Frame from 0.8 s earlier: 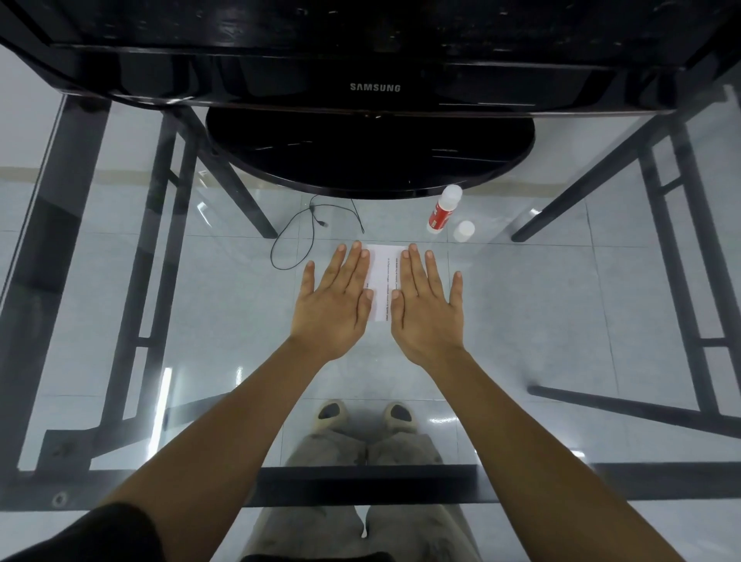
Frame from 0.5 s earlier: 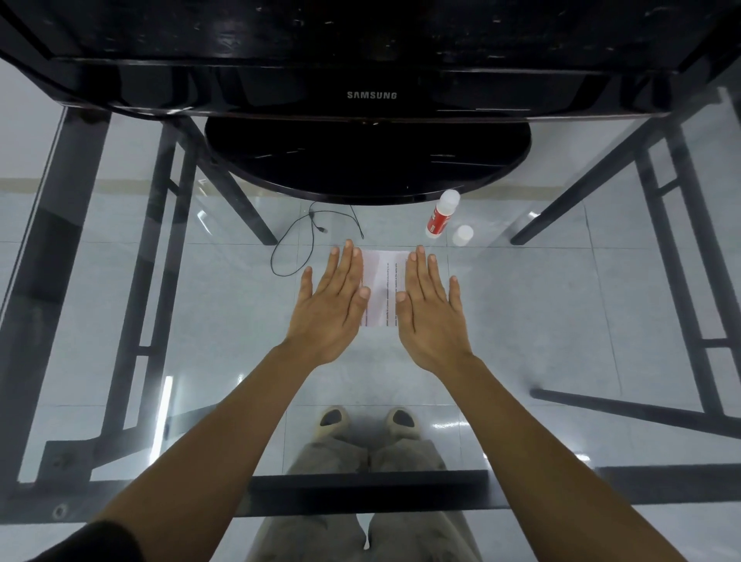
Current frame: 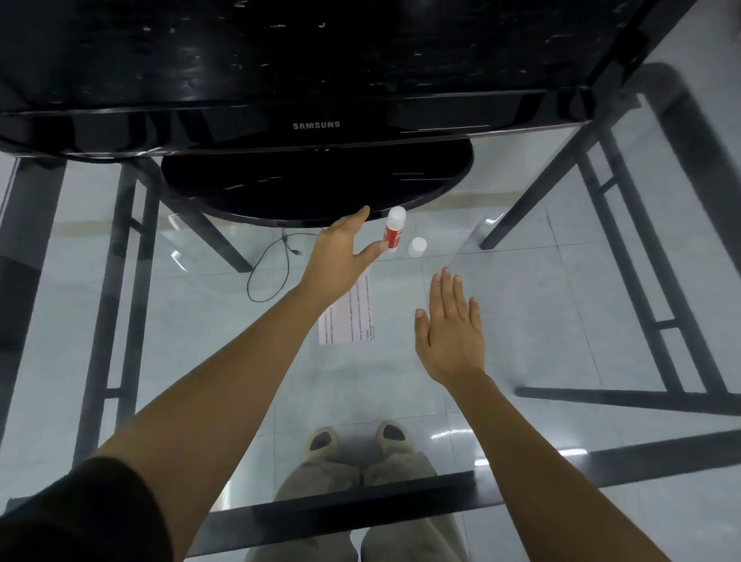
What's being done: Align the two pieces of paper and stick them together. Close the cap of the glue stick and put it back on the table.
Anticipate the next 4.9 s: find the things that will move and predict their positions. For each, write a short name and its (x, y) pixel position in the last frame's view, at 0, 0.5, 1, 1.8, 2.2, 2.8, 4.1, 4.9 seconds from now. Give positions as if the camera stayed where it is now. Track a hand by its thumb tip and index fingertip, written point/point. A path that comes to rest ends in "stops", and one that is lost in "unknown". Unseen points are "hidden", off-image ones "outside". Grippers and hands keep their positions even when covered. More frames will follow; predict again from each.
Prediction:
red and white glue stick: (394, 229) (391, 224) (370, 218) (309, 71) (297, 44) (297, 50) (302, 16) (299, 110)
left hand: (384, 242)/(364, 205) (399, 234)/(386, 227) (374, 238)/(364, 229) (301, 139)/(292, 129) (231, 77)/(291, 152) (263, 93)/(290, 161) (264, 67)/(278, 69) (302, 156)/(274, 118)
right hand: (423, 308)/(440, 274) (421, 307)/(438, 272) (437, 256)/(450, 233) (323, 33)/(313, 69) (310, 1)/(290, 19) (321, 16)/(295, 27) outside (417, 246)/(416, 216)

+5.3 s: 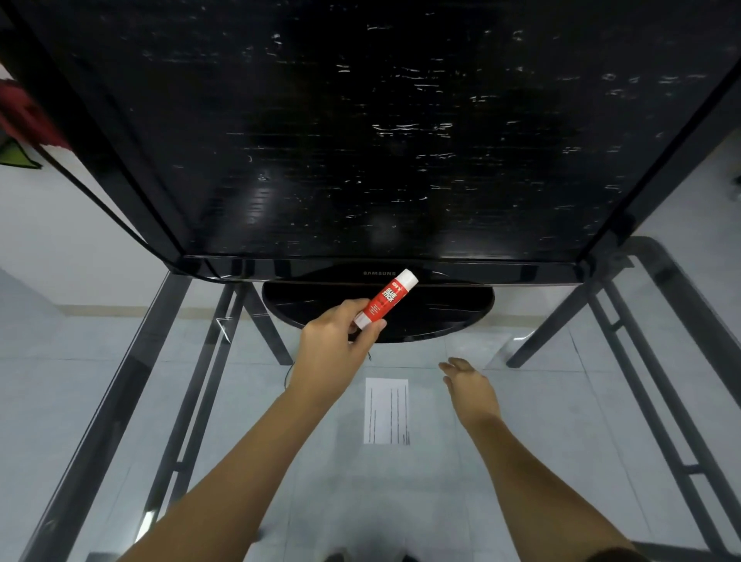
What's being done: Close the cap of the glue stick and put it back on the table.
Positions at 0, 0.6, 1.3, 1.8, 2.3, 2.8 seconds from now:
red and white glue stick: (386, 299) (375, 309) (385, 329) (384, 336) (413, 346) (427, 359)
small white glue stick cap: hidden (431, 326) (418, 319) (409, 329) (431, 333) (432, 349)
left hand: (383, 323)/(367, 296) (375, 334)/(360, 309) (381, 351)/(371, 323) (384, 357)/(369, 329) (397, 370)/(382, 337) (353, 377)/(342, 352)
right hand: (454, 379)/(444, 358) (433, 329)/(437, 308) (424, 315)/(420, 295) (413, 321)/(417, 294) (416, 336)/(418, 334) (427, 360)/(425, 356)

